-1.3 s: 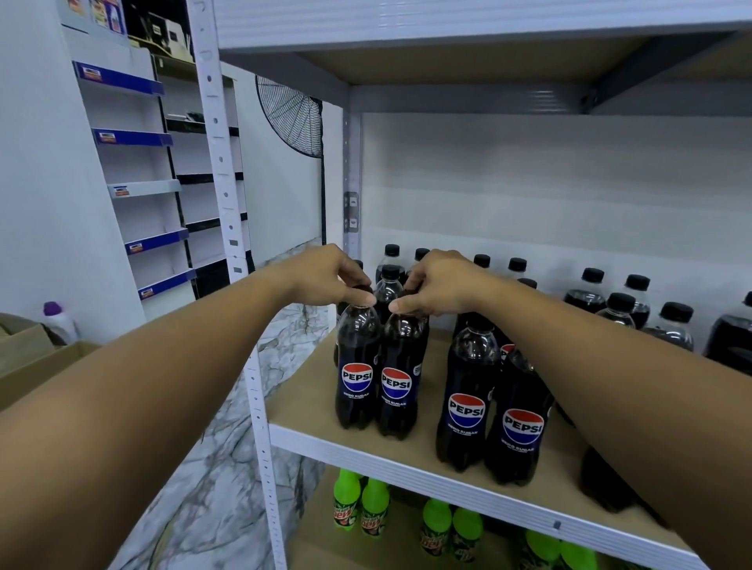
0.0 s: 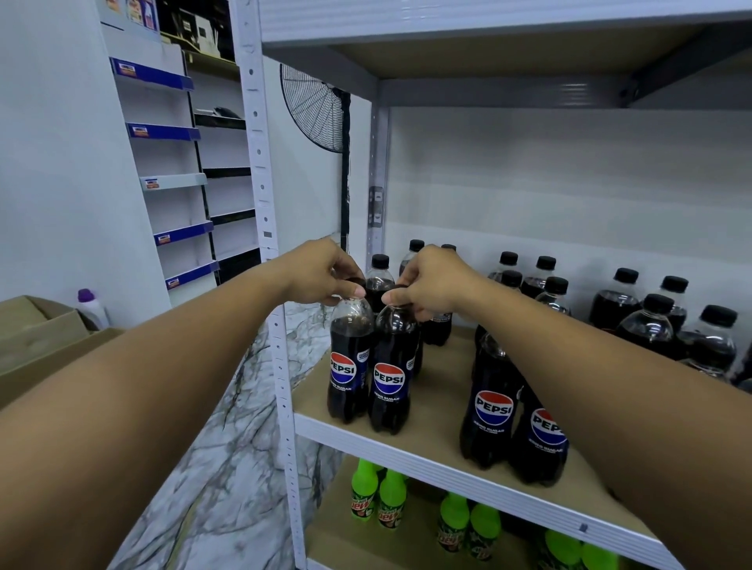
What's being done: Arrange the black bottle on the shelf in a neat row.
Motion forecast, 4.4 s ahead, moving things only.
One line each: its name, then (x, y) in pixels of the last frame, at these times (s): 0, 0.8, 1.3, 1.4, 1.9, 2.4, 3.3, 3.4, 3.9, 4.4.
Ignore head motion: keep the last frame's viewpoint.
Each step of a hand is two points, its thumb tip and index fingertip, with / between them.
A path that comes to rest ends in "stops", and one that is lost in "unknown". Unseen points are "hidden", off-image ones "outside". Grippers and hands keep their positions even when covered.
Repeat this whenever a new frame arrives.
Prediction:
black Pepsi bottle: (416, 350) (416, 350) (416, 350) (416, 350) (416, 350) (416, 310) stops
left hand: (361, 291)/(362, 285) (358, 292)/(356, 283) (359, 292)/(354, 285) (360, 290)/(355, 285) (383, 242)/(371, 244) (391, 260)/(371, 263) (394, 262)/(373, 262) (392, 263)/(373, 262) (394, 269)/(368, 266) (386, 271)/(385, 260)
right hand: (381, 299)/(400, 297) (375, 296)/(394, 296) (373, 298)/(398, 300) (371, 297)/(398, 300) (411, 254)/(432, 253) (404, 272)/(420, 268) (398, 266)/(421, 261) (400, 268)/(417, 261) (398, 271)/(415, 263) (403, 281)/(412, 269)

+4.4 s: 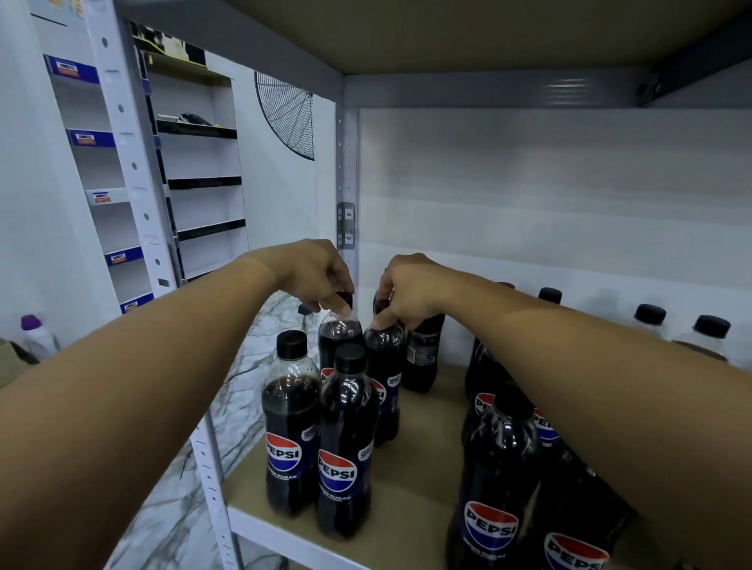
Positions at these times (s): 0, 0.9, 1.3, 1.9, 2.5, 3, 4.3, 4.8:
black Pepsi bottle: (377, 298) (377, 298) (377, 298) (377, 298) (399, 315) (403, 320) (394, 318) (366, 305)
black Pepsi bottle: (423, 346) (423, 346) (423, 346) (423, 346) (421, 342) (421, 344) (416, 343) (396, 339)
left hand: (350, 313)/(350, 297) (340, 312)/(337, 306) (339, 311)/(334, 304) (385, 267)/(364, 271) (401, 277)/(383, 274) (409, 278)/(387, 277) (389, 282)/(383, 279) (365, 278)/(360, 278)
right hand: (371, 328)/(383, 310) (368, 323)/(370, 306) (363, 324)/(366, 307) (408, 268)/(420, 266) (419, 285)/(441, 282) (417, 285)/(441, 287) (416, 291)/(423, 284) (391, 285)/(399, 282)

